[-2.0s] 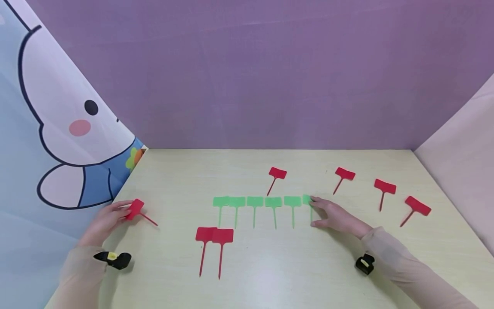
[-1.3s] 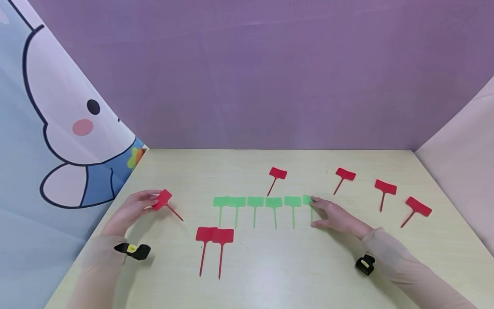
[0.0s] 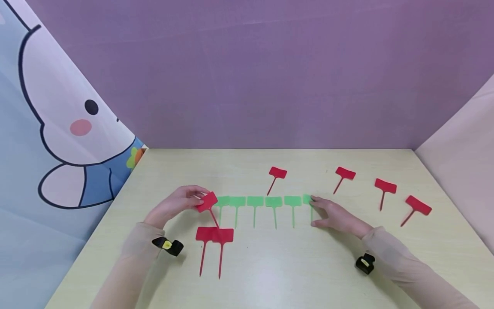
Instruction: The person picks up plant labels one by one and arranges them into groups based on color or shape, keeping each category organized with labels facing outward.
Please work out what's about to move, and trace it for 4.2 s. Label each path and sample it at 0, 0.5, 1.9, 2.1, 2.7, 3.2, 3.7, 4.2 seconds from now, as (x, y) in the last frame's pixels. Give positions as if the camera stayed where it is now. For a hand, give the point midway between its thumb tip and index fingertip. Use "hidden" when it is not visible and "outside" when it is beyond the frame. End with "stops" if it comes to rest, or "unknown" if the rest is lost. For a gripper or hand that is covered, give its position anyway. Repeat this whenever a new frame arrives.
red T-shaped plant label: (208, 204) (225, 214) (243, 236) stops
left hand: (205, 198) (221, 206) (244, 229) (245, 229) (245, 231) (246, 231) (246, 232) (239, 227)

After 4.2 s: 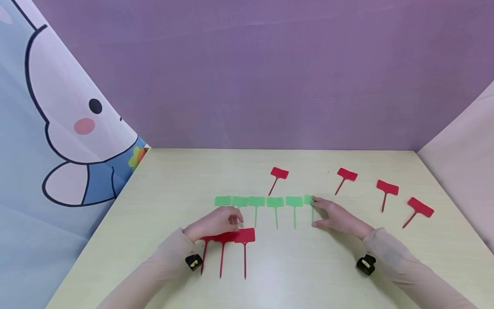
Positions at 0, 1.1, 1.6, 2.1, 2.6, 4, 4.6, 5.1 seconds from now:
left hand: (240, 227) (210, 232) (205, 240) (205, 248) stops

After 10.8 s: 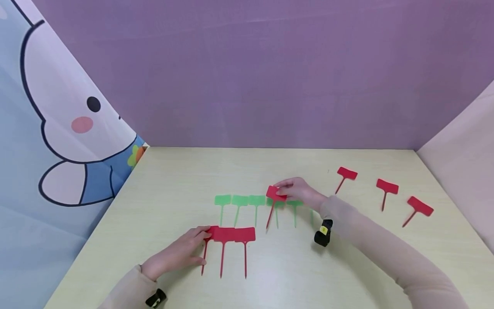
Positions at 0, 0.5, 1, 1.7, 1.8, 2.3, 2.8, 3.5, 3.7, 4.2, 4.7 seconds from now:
red T-shaped plant label: (276, 197) (272, 214) (270, 229) (268, 237) stops
right hand: (274, 191) (269, 208) (266, 221) (264, 229) (263, 229) (263, 230) (262, 230) (262, 231) (262, 228) (275, 216) (291, 201)

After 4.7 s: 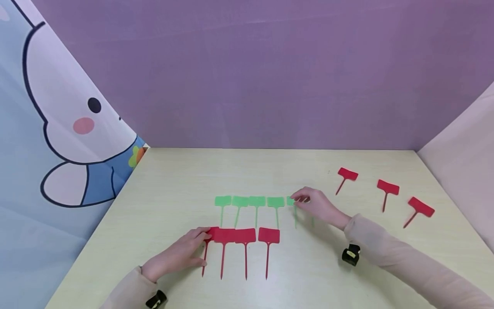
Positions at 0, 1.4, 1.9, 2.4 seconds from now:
right hand: (292, 202) (332, 176) (341, 174) unknown

